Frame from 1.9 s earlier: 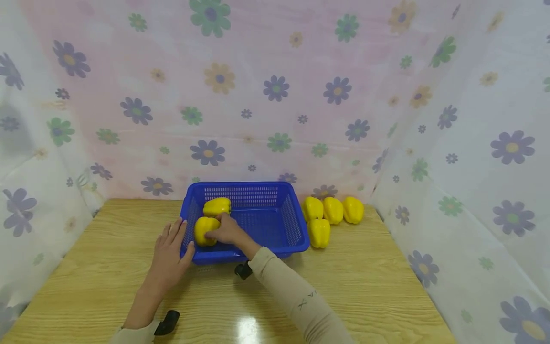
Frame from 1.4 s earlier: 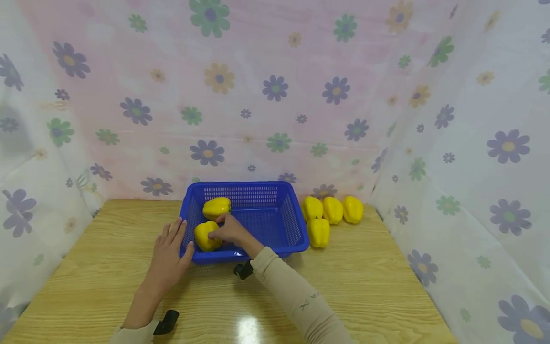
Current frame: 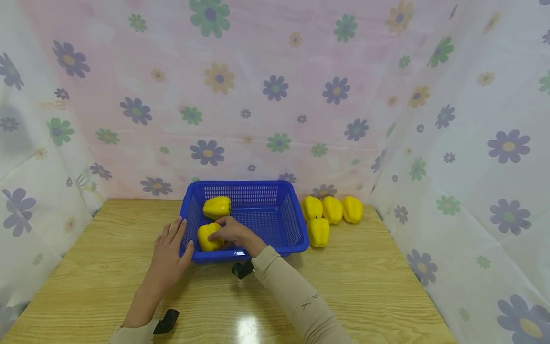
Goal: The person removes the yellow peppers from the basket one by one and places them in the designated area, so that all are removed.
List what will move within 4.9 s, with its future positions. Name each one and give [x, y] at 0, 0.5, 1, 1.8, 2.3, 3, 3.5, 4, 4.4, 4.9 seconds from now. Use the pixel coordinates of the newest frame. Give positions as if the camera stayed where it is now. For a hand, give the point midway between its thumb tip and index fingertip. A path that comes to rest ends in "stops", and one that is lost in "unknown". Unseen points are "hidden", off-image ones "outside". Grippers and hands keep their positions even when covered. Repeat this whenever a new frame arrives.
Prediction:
yellow bell pepper: [211, 237] [211, 235] [217, 229] [224, 230] [229, 233] [246, 237] [268, 242] [298, 247] [320, 249] [337, 253]
right hand: [216, 233] [216, 229] [222, 223] [231, 223] [237, 227] [255, 231] [280, 235] [313, 240] [334, 243] [351, 246]

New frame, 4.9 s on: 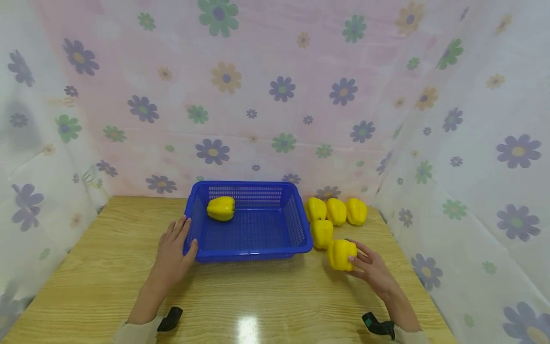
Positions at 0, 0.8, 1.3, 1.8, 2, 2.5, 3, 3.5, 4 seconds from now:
yellow bell pepper: [342, 255] [347, 238] [344, 235] stops
right hand: [355, 248] [360, 233] [355, 230] [353, 227] [353, 227] [359, 225] [335, 212] [286, 208] [253, 201]

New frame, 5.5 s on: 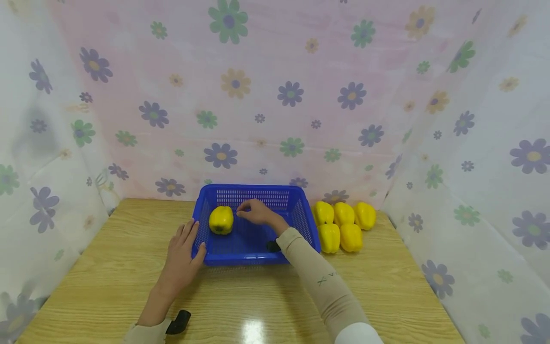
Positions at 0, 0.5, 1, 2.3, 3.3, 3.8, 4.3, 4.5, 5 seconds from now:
yellow bell pepper: [221, 220] [220, 220] [220, 225] [230, 230] [253, 227] [256, 227] stops
right hand: [242, 213] [229, 211] [230, 221] [228, 227] [251, 224] [255, 223] [260, 220] stops

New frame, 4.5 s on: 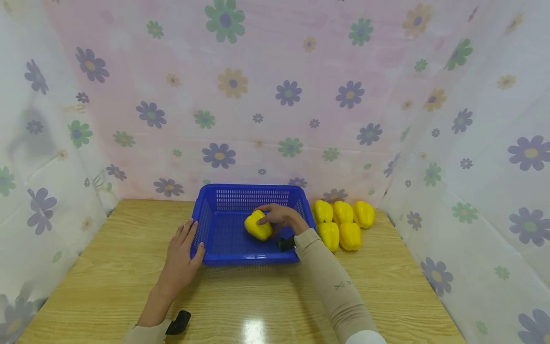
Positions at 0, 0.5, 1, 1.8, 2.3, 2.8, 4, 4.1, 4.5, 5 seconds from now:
yellow bell pepper: [259, 225] [257, 225] [257, 224] [259, 218] [262, 226] [280, 243] [341, 260] [347, 260] [367, 255] [381, 246]
right hand: [259, 219] [259, 219] [257, 219] [263, 209] [270, 216] [289, 232] [354, 252] [359, 253] [379, 249] [393, 239]

